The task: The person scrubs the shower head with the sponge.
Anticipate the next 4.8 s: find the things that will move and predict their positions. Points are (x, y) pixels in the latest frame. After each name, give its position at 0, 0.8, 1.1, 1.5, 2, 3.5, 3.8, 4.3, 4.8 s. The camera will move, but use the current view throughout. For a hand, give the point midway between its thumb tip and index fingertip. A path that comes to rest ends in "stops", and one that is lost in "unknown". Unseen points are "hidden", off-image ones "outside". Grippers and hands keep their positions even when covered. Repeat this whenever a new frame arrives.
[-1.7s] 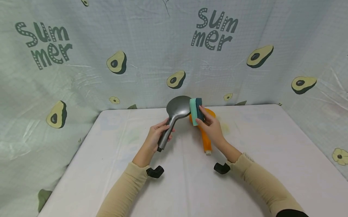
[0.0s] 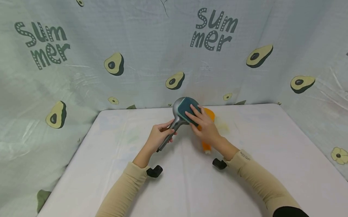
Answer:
grey shower head: (178, 120) (178, 120) (178, 122) (180, 119) (180, 122) (180, 120) (179, 118) (172, 115) (169, 113)
green and teal sponge: (189, 110) (183, 107) (177, 109) (190, 97) (178, 108) (186, 103) (196, 100) (200, 103) (198, 104)
right hand: (187, 118) (181, 115) (177, 117) (185, 104) (177, 115) (183, 111) (192, 105) (197, 107) (196, 109)

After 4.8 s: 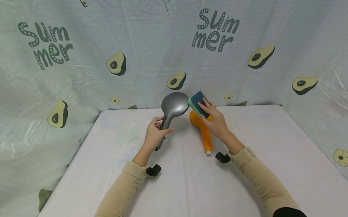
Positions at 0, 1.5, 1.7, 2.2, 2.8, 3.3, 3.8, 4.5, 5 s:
grey shower head: (170, 113) (172, 117) (172, 117) (174, 120) (175, 121) (176, 122) (176, 120) stops
green and teal sponge: (199, 104) (192, 107) (190, 107) (187, 107) (187, 108) (184, 110) (191, 103) (190, 105) (185, 105)
right hand: (197, 109) (190, 113) (187, 114) (184, 113) (183, 114) (181, 116) (187, 109) (186, 111) (183, 111)

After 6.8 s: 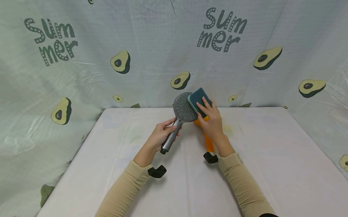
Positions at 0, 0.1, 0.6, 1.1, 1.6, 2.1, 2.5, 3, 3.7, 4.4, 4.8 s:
grey shower head: (180, 119) (181, 119) (181, 120) (181, 121) (181, 119) (183, 120) stops
green and teal sponge: (200, 102) (198, 102) (196, 104) (193, 106) (190, 107) (204, 102) (189, 107) (208, 101) (195, 103) (190, 107) (202, 102)
right hand: (194, 109) (194, 109) (192, 111) (190, 113) (188, 113) (199, 107) (186, 114) (203, 105) (190, 110) (185, 114) (195, 109)

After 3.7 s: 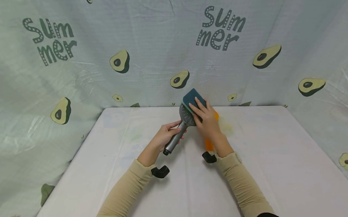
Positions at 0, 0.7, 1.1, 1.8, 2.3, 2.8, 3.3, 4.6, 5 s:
grey shower head: (185, 122) (184, 122) (183, 121) (181, 121) (178, 119) (175, 116) stops
green and teal sponge: (194, 102) (189, 106) (201, 101) (201, 101) (193, 105) (188, 107) (193, 105) (190, 107) (193, 105)
left hand: (179, 124) (178, 124) (176, 125) (175, 124) (172, 121) (170, 118) stops
right hand: (189, 109) (184, 113) (194, 108) (195, 106) (189, 111) (185, 114) (189, 112) (187, 115) (190, 113)

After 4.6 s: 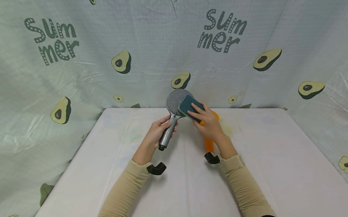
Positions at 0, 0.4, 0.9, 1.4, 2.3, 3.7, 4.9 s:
grey shower head: (175, 116) (176, 116) (178, 117) (178, 116) (186, 121) (189, 122) (191, 124)
green and teal sponge: (191, 108) (194, 107) (193, 108) (194, 107) (210, 102) (203, 103) (194, 107)
left hand: (169, 118) (170, 118) (172, 119) (173, 118) (179, 124) (182, 124) (185, 126)
right hand: (188, 116) (191, 114) (190, 116) (189, 114) (204, 107) (198, 109) (190, 113)

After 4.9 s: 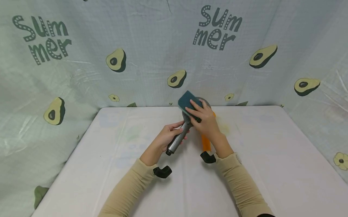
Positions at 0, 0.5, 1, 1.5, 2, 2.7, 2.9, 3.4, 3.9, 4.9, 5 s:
grey shower head: (187, 122) (187, 122) (187, 122) (186, 122) (184, 121) (180, 117) (177, 116) (175, 114) (172, 114) (158, 113) (158, 113)
green and teal sponge: (190, 105) (198, 101) (209, 99) (189, 107) (196, 104) (200, 103) (195, 105) (202, 101) (198, 103) (187, 110) (185, 111)
left hand: (182, 125) (180, 125) (180, 125) (179, 124) (177, 125) (173, 120) (172, 119) (170, 118) (170, 119) (156, 112) (156, 112)
right hand: (186, 112) (195, 107) (203, 104) (187, 114) (194, 111) (197, 109) (194, 112) (199, 108) (195, 109) (186, 116) (184, 118)

